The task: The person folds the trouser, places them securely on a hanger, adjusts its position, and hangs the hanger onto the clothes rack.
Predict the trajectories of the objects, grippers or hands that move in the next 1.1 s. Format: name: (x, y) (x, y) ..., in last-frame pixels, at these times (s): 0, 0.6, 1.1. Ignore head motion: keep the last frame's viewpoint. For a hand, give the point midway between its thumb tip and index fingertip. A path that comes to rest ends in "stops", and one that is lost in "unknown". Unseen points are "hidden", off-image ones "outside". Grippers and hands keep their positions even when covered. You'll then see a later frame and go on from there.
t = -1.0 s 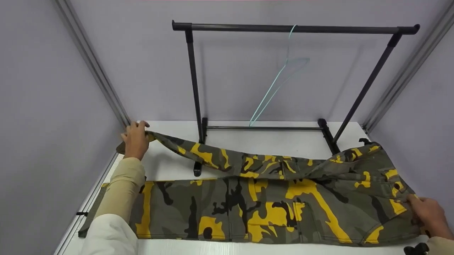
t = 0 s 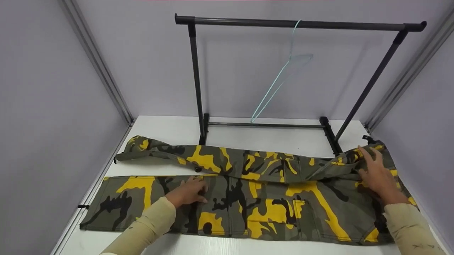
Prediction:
left hand: (205, 198) (207, 174) (200, 160)
right hand: (360, 159) (349, 156) (364, 151)

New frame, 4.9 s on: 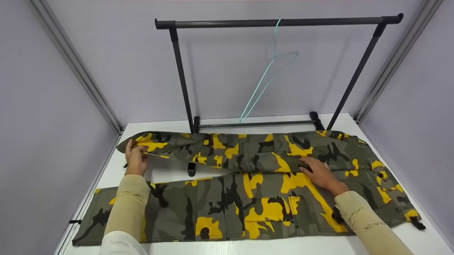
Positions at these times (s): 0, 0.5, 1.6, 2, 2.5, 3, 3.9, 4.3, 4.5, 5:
left hand: (137, 144) (121, 141) (135, 162) (175, 187) (175, 189) (174, 189) (169, 189) (169, 187) (168, 187) (185, 176)
right hand: (299, 164) (300, 165) (310, 167) (313, 180) (316, 180) (316, 180) (324, 190) (321, 184) (321, 183) (312, 181)

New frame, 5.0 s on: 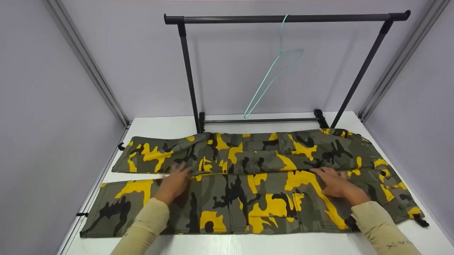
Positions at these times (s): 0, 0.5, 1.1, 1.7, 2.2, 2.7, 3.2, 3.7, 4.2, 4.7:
left hand: (190, 173) (218, 171) (221, 174) (218, 149) (222, 153) (224, 164) (223, 162) (226, 173) (214, 192) (212, 196)
right hand: (315, 179) (307, 173) (310, 169) (315, 172) (298, 169) (283, 170) (284, 179) (289, 185) (329, 173) (348, 181)

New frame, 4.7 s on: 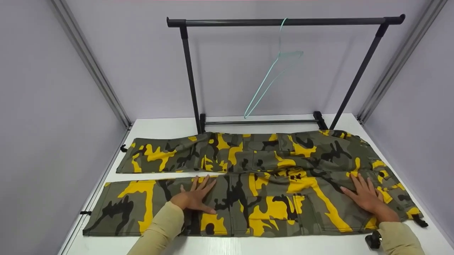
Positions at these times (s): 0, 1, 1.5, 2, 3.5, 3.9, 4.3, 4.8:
left hand: (213, 196) (150, 197) (127, 196) (117, 196) (111, 200) (100, 180) (86, 169) (103, 165)
right hand: (347, 182) (389, 190) (398, 196) (402, 198) (392, 175) (398, 169) (410, 168) (405, 161)

